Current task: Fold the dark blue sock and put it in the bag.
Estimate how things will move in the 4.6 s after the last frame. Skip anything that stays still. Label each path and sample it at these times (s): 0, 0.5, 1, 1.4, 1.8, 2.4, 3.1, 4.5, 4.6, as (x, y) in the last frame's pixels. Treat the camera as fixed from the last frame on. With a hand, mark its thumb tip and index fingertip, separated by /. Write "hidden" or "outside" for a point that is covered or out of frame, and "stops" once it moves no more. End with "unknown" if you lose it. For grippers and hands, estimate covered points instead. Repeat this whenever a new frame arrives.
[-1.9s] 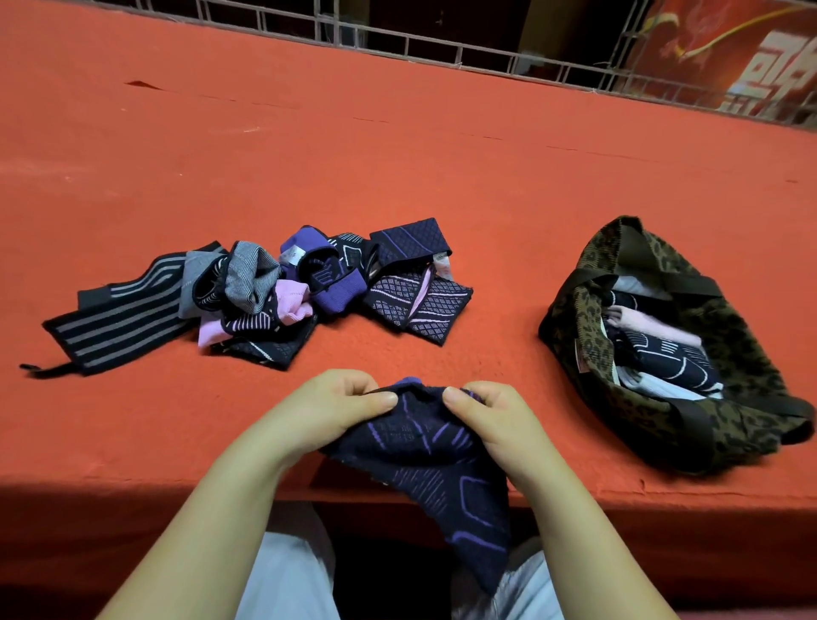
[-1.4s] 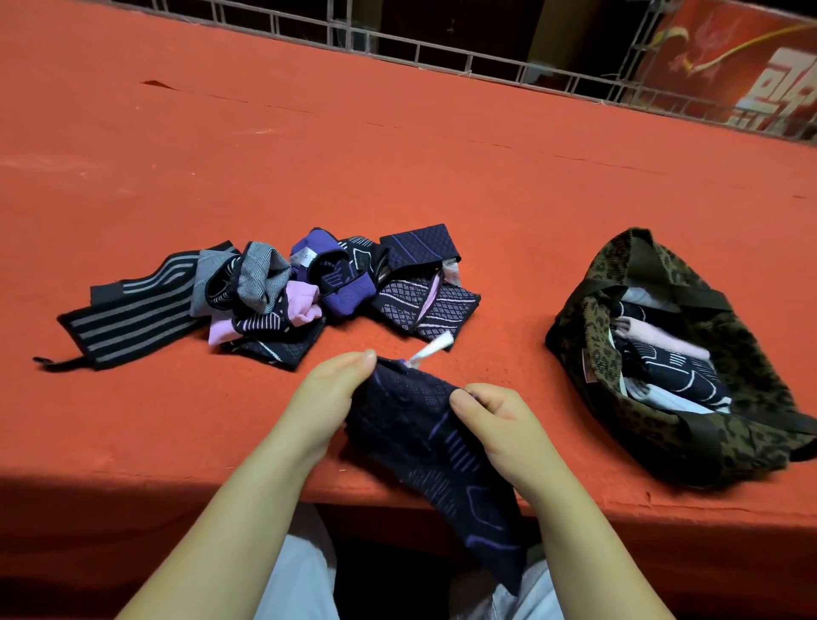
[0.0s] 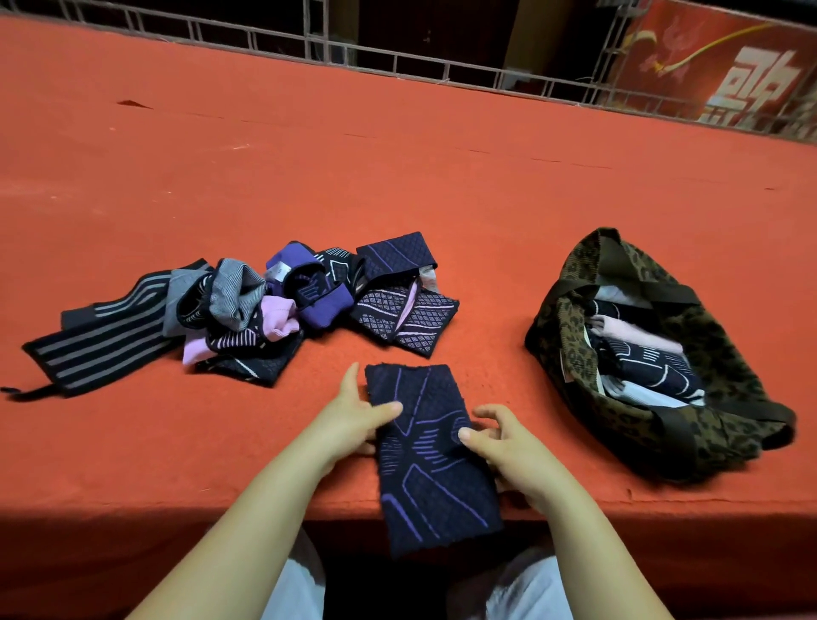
dark blue sock with purple lines: (429, 454) (417, 395) (388, 408) (384, 428) (379, 420) (377, 417) (379, 430) (503, 414) (544, 408)
left hand: (401, 405)/(360, 358) (384, 302)/(384, 285) (382, 405)/(362, 392) (359, 410)/(348, 420) (333, 396)/(319, 390) (349, 453)/(365, 408) (351, 439)/(352, 426) (494, 374)/(494, 371) (537, 365)/(536, 366)
right hand: (457, 434)/(463, 418) (432, 299)/(435, 304) (432, 430)/(441, 407) (409, 410)/(422, 400) (389, 381)/(403, 358) (400, 457)/(391, 402) (404, 443)/(436, 433) (543, 388)/(576, 356) (598, 379)/(635, 348)

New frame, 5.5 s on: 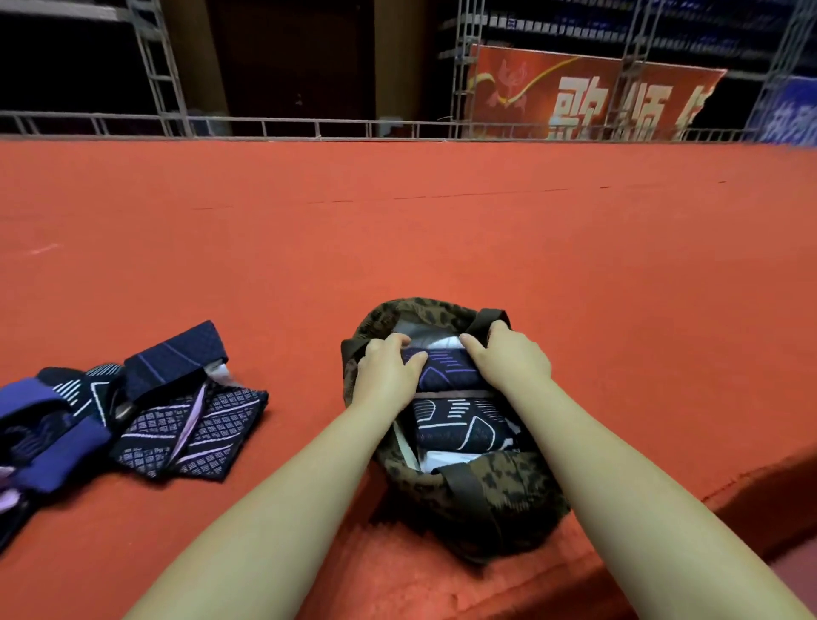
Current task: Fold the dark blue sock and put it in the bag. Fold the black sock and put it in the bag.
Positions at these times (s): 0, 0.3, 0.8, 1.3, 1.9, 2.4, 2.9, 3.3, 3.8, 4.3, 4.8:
black sock with pink diamond pattern: (192, 432) (192, 432) (192, 432) (192, 432) (143, 583) (146, 539) (190, 388) (223, 566) (237, 534) (222, 538) (198, 581)
left hand: (420, 347)/(405, 334) (406, 348)/(399, 330) (310, 396)/(321, 396) (109, 527)/(109, 537) (20, 521)/(58, 484) (127, 406)/(157, 377) (125, 380)/(133, 368) (156, 579)/(175, 566) outside/(191, 516) (148, 599)/(204, 534) (125, 579)/(145, 605)
right hand: (466, 333)/(495, 337) (430, 375)/(423, 362) (356, 379)/(360, 385) (210, 449)/(225, 451) (140, 463)/(166, 460) (102, 415)/(106, 386) (211, 352)/(204, 324) (243, 531)/(252, 501) (250, 482)/(268, 447) (239, 590)/(255, 527) outside/(230, 575)

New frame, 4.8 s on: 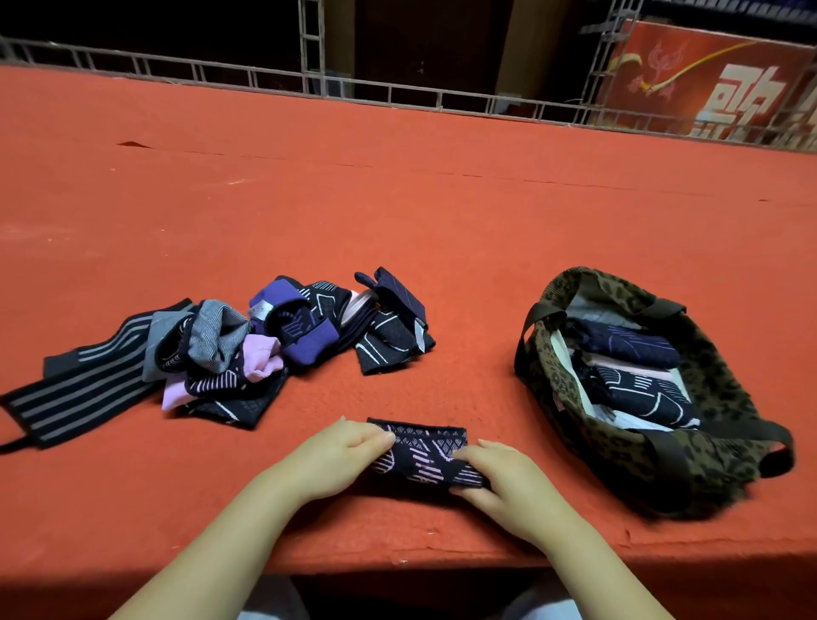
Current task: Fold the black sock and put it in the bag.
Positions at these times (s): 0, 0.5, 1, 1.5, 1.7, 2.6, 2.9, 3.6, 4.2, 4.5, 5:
black sock with pink diamond pattern: (421, 456) (416, 481) (416, 459) (412, 462) (431, 463) (653, 369) (656, 387) (613, 382) (642, 385) stops
black sock with white lines: (389, 343) (389, 343) (389, 343) (389, 343) (389, 343) (389, 343) (389, 343) (389, 343) (389, 343) (389, 343) (393, 369)
left hand: (395, 435)/(390, 460) (399, 493)/(398, 494) (388, 432)/(380, 431) (397, 451)/(371, 431) (414, 442)/(401, 444) (641, 364)/(611, 326) (634, 361)/(619, 355) (590, 371)/(586, 361) (383, 393)/(374, 393) (375, 386)/(367, 396) (362, 372)/(348, 355)
right hand: (451, 485)/(444, 460) (434, 516)/(427, 480) (443, 437)/(459, 431) (430, 431)/(453, 451) (445, 447)/(463, 458) (686, 372)/(733, 353) (672, 385)/(693, 357) (611, 354)/(608, 333) (436, 365)/(439, 367) (401, 341)/(410, 363) (408, 386)/(410, 388)

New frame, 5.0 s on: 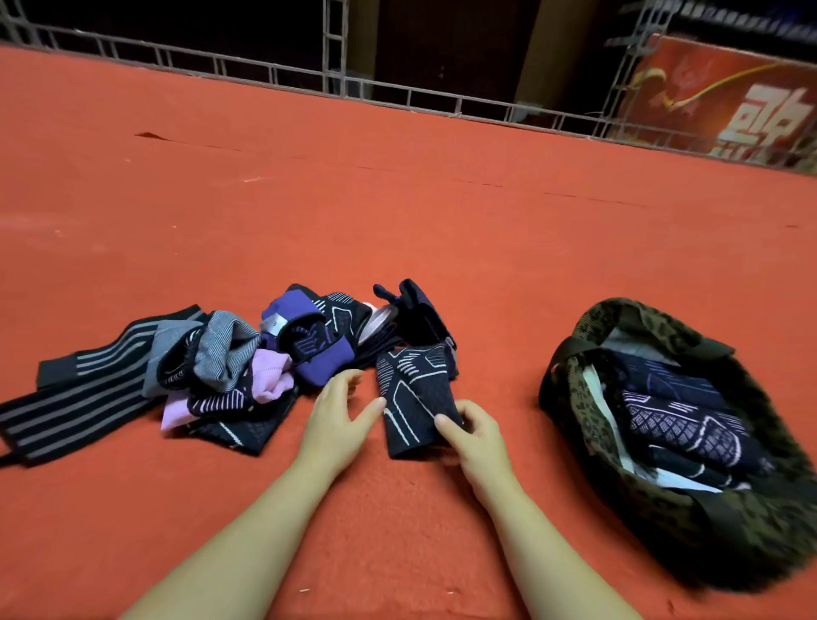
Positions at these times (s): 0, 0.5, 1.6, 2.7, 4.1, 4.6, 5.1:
black sock with white lines: (416, 399) (432, 465) (443, 331) (417, 484) (412, 476) (411, 494) (424, 510)
left hand: (382, 401)/(366, 377) (394, 401)/(387, 389) (454, 272)/(469, 271) (408, 505)/(408, 483) (394, 499)/(397, 481) (409, 535)/(404, 477) (406, 509)/(409, 503)
right hand: (432, 420)/(433, 421) (464, 474)/(437, 441) (512, 296)/(499, 277) (451, 428)/(455, 459) (422, 528)/(425, 464) (427, 518)/(425, 492) (447, 477)/(466, 498)

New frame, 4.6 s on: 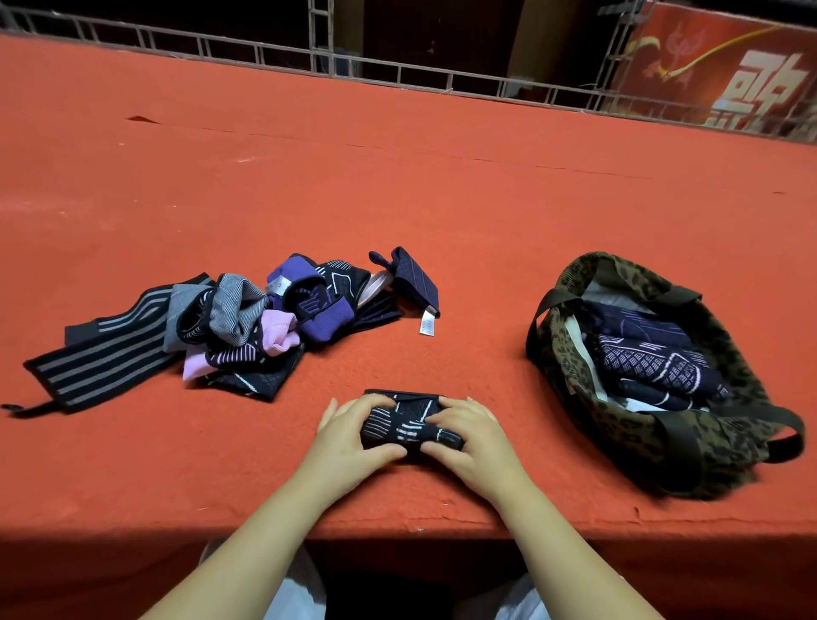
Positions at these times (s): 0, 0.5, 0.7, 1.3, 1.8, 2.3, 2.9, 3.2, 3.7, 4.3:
black sock with white lines: (408, 423) (419, 435) (417, 431) (427, 439) (568, 375) (629, 327) (612, 294) (608, 287) (588, 292) hidden
left hand: (407, 453)/(401, 408) (403, 431)/(406, 430) (403, 428)/(389, 389) (410, 426)/(403, 406) (564, 354)/(561, 347) (631, 297)/(612, 277) (615, 283)/(592, 262) (599, 273)/(580, 264) (606, 252)/(588, 225) (514, 304)/(515, 307)
right hand: (422, 442)/(421, 426) (440, 409)/(457, 426) (436, 398)/(458, 391) (440, 418)/(446, 420) (607, 360)/(618, 333) (654, 309)/(642, 302) (647, 271)/(656, 259) (625, 308)/(611, 284) (614, 295)/(599, 290) (622, 263)/(615, 299)

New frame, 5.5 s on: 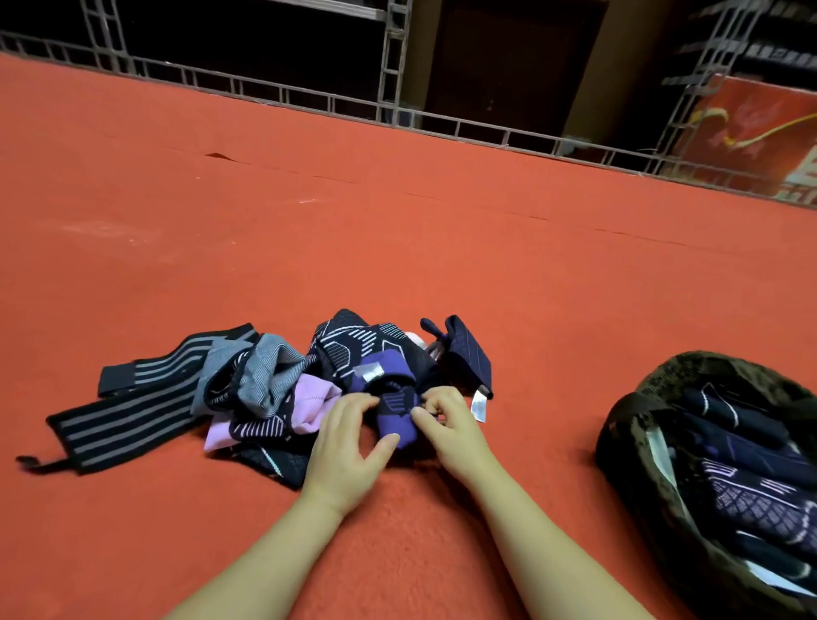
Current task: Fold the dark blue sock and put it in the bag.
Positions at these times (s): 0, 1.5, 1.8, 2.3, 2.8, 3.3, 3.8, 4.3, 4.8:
dark blue sock with purple cuffs: (389, 396) (467, 435) (454, 443) (478, 422) (467, 429) (465, 436) (480, 487) (464, 457) (473, 421)
left hand: (393, 431)/(379, 403) (439, 395)/(422, 406) (436, 395)/(419, 401) (456, 416)/(457, 422) (454, 410)/(442, 402) (416, 377)/(438, 382) (463, 438)/(467, 436) (380, 363)/(395, 381) (450, 404)/(459, 392)
right hand: (410, 414)/(428, 423) (520, 394)/(524, 384) (457, 428)/(477, 445) (502, 388)/(507, 421) (487, 401)/(452, 400) (516, 381)/(501, 413) (498, 426)/(502, 435) (509, 451)/(486, 452) (487, 400)/(481, 391)

